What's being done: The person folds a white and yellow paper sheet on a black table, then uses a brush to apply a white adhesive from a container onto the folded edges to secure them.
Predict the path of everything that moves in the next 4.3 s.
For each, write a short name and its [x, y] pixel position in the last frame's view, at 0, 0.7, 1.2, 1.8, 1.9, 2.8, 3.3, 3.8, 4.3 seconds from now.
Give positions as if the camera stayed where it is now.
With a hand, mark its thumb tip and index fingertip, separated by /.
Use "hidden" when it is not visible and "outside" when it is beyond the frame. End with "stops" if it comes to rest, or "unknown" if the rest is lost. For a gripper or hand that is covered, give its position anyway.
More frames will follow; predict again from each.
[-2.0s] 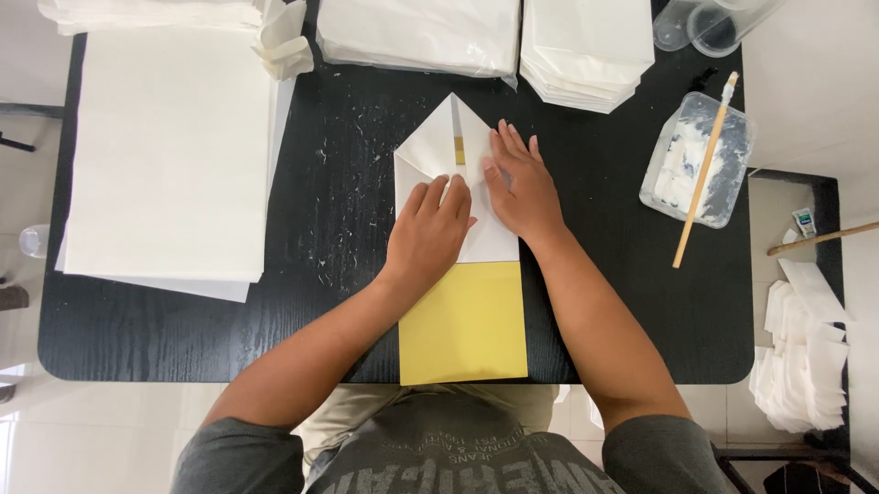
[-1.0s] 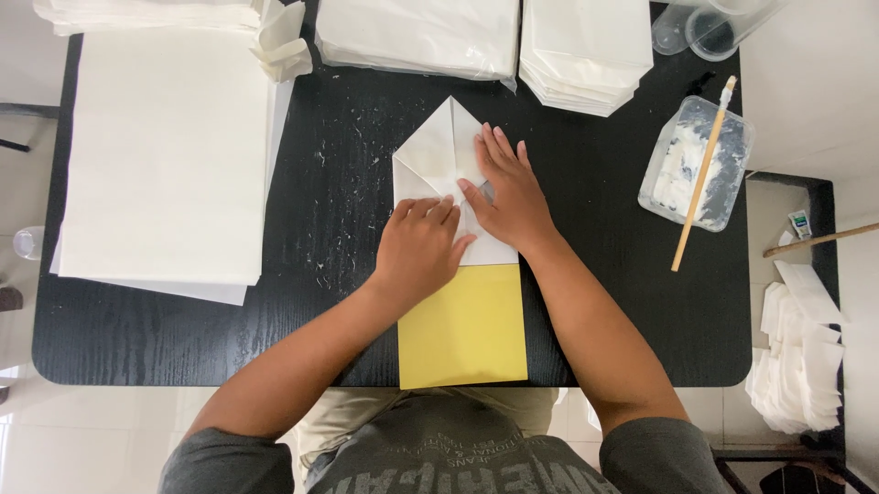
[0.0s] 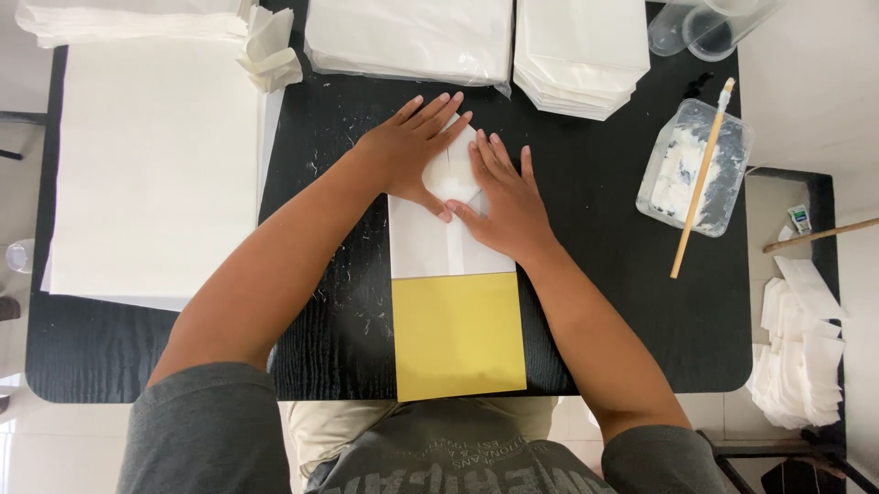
left hand: [454, 225]/[471, 118] [446, 224]/[470, 114] [449, 223]/[472, 119] [436, 220]/[433, 179] [433, 195]/[433, 157] [461, 187]/[463, 137] [451, 241]/[455, 223] [425, 200]/[443, 178] [434, 206]/[443, 179]
right hand: [446, 203]/[469, 145] [484, 167]/[509, 116] [448, 199]/[476, 142] [438, 208]/[475, 144] [438, 208]/[474, 146] [454, 204]/[481, 142] [460, 187]/[462, 151] [454, 213]/[442, 202] [446, 206]/[439, 202]

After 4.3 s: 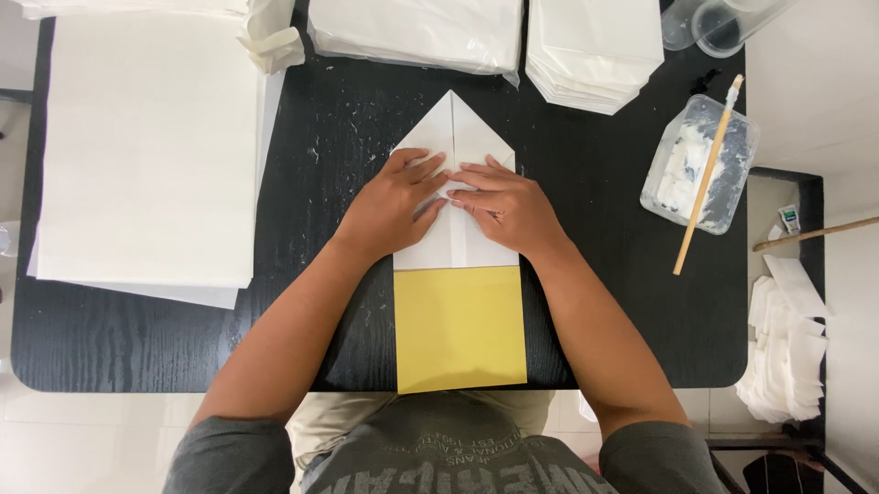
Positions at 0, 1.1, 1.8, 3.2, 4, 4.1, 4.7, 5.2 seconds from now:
white and yellow folded paper: [457, 251] [448, 270] [449, 270] [466, 270] [493, 267] [493, 270] [503, 277] [497, 276]
left hand: [440, 201]/[450, 174] [446, 187]/[445, 176] [445, 202]/[445, 187] [452, 198]/[422, 130] [473, 165]/[470, 151] [497, 152]/[488, 154] [517, 146]/[517, 148] [457, 152]/[455, 144]
right hand: [452, 202]/[446, 197] [457, 180]/[453, 181] [483, 167]/[488, 154] [471, 166]/[503, 133] [478, 171]/[520, 111] [480, 176]/[521, 112] [485, 183]/[518, 123] [477, 180]/[511, 120]

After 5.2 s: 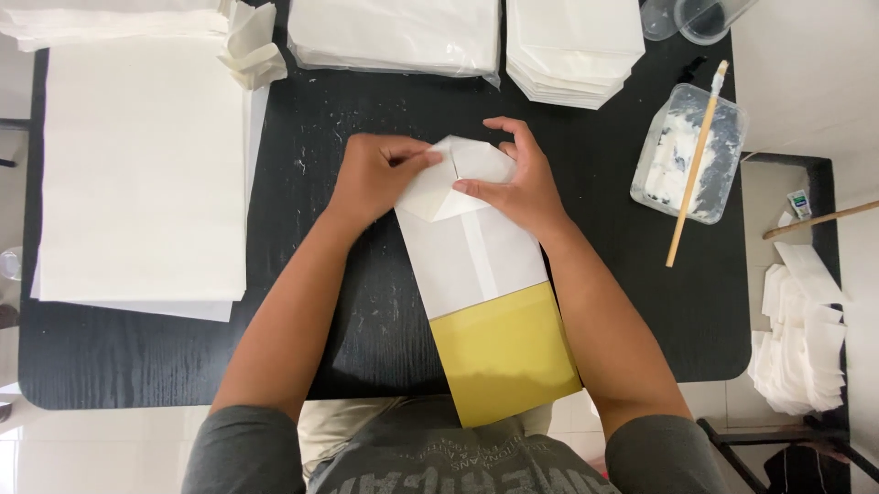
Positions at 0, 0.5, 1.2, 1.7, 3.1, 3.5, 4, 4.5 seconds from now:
white and yellow folded paper: [483, 277] [483, 276] [482, 278] [479, 279] [474, 263] [472, 250] stops
left hand: [437, 155]/[436, 148] [462, 165]/[471, 160] [454, 171]/[454, 122] [458, 179]/[459, 143] [453, 159]/[443, 115] [464, 203]/[461, 160] [456, 198]/[453, 158] [457, 191]/[458, 153]
right hand: [456, 182]/[488, 120] [457, 179]/[489, 117] [461, 177]/[487, 122] [457, 179]/[479, 125] [509, 134]/[512, 123] [520, 131]/[528, 109] [578, 245]/[584, 210] [739, 169]/[712, 121]

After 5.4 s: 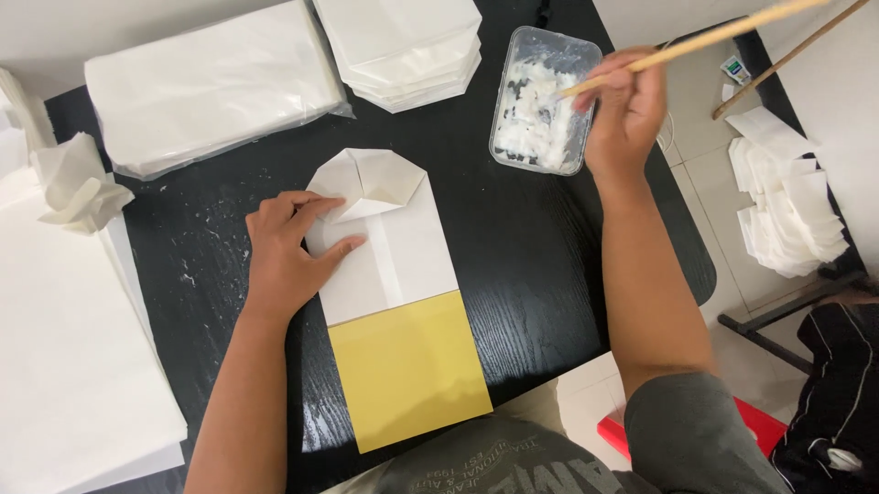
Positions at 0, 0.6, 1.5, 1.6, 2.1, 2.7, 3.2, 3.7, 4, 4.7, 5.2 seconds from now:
wooden-handled glue brush: [680, 49] [605, 59] [610, 69] [618, 67] [637, 61] [622, 73] [598, 62] [598, 59] [623, 62] [601, 66] [618, 63]
right hand: [622, 69]/[603, 71] [574, 76]/[562, 86] [598, 70]/[585, 75] [607, 66]/[591, 74] [576, 82]/[557, 84] [564, 93]/[548, 98] [575, 84]/[568, 84] [576, 71]/[565, 78] [567, 85]/[537, 95] [582, 79]/[566, 86] [620, 56]/[601, 63]

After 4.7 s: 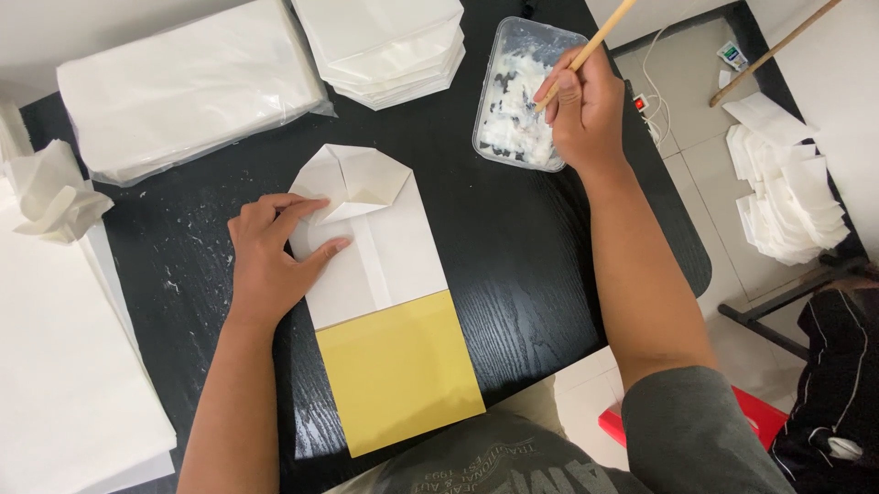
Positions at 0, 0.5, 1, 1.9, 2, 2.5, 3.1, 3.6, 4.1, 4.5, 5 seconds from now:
wooden-handled glue brush: [584, 55] [602, 51] [604, 50] [599, 49] [591, 47] [585, 54] [591, 46] [592, 54] stops
right hand: [564, 70]/[550, 77] [603, 44]/[586, 52] [584, 62]/[567, 63] [576, 61]/[559, 67] [566, 65]/[550, 71] [584, 48]/[565, 53] [567, 63]/[552, 66] [595, 50]/[574, 54] [575, 56]/[557, 62] [587, 53]/[568, 59] [579, 52]/[564, 55]

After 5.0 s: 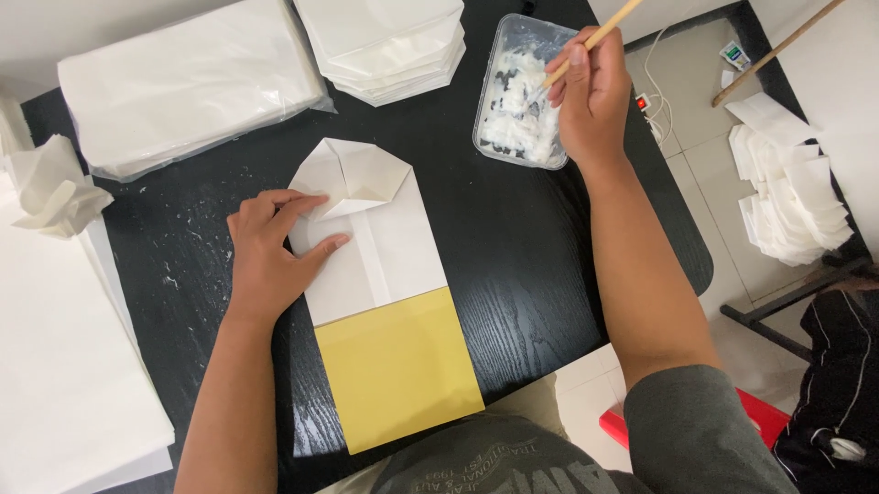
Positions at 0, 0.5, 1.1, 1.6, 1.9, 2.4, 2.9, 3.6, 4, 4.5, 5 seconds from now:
white and yellow folded paper: [379, 291] [381, 291] [379, 290] [380, 290] [377, 290] [376, 292] [375, 291] [376, 291] [376, 289] [390, 302] [408, 322]
wooden-handled glue brush: [586, 47] [577, 59] [584, 52] [585, 61] [588, 50] [581, 58] [589, 52] [573, 68] [588, 56] [586, 65] [543, 110]
left hand: [343, 237]/[325, 201] [344, 238]/[325, 202] [344, 237]/[324, 201] [344, 236]/[326, 199] [341, 236]/[326, 200] [341, 238]/[324, 203] [341, 239]/[323, 203] [342, 240]/[323, 204] [342, 239]/[319, 196] [358, 251]/[329, 202] [392, 265]/[387, 224]
right hand: [581, 47]/[565, 50] [581, 48]/[565, 55] [577, 52]/[561, 54] [591, 48]/[579, 50] [587, 46]/[572, 48] [585, 48]/[572, 45] [591, 48]/[581, 40] [590, 35]/[587, 46] [612, 30]/[602, 35] [607, 46]/[598, 27] [550, 96]/[545, 88]

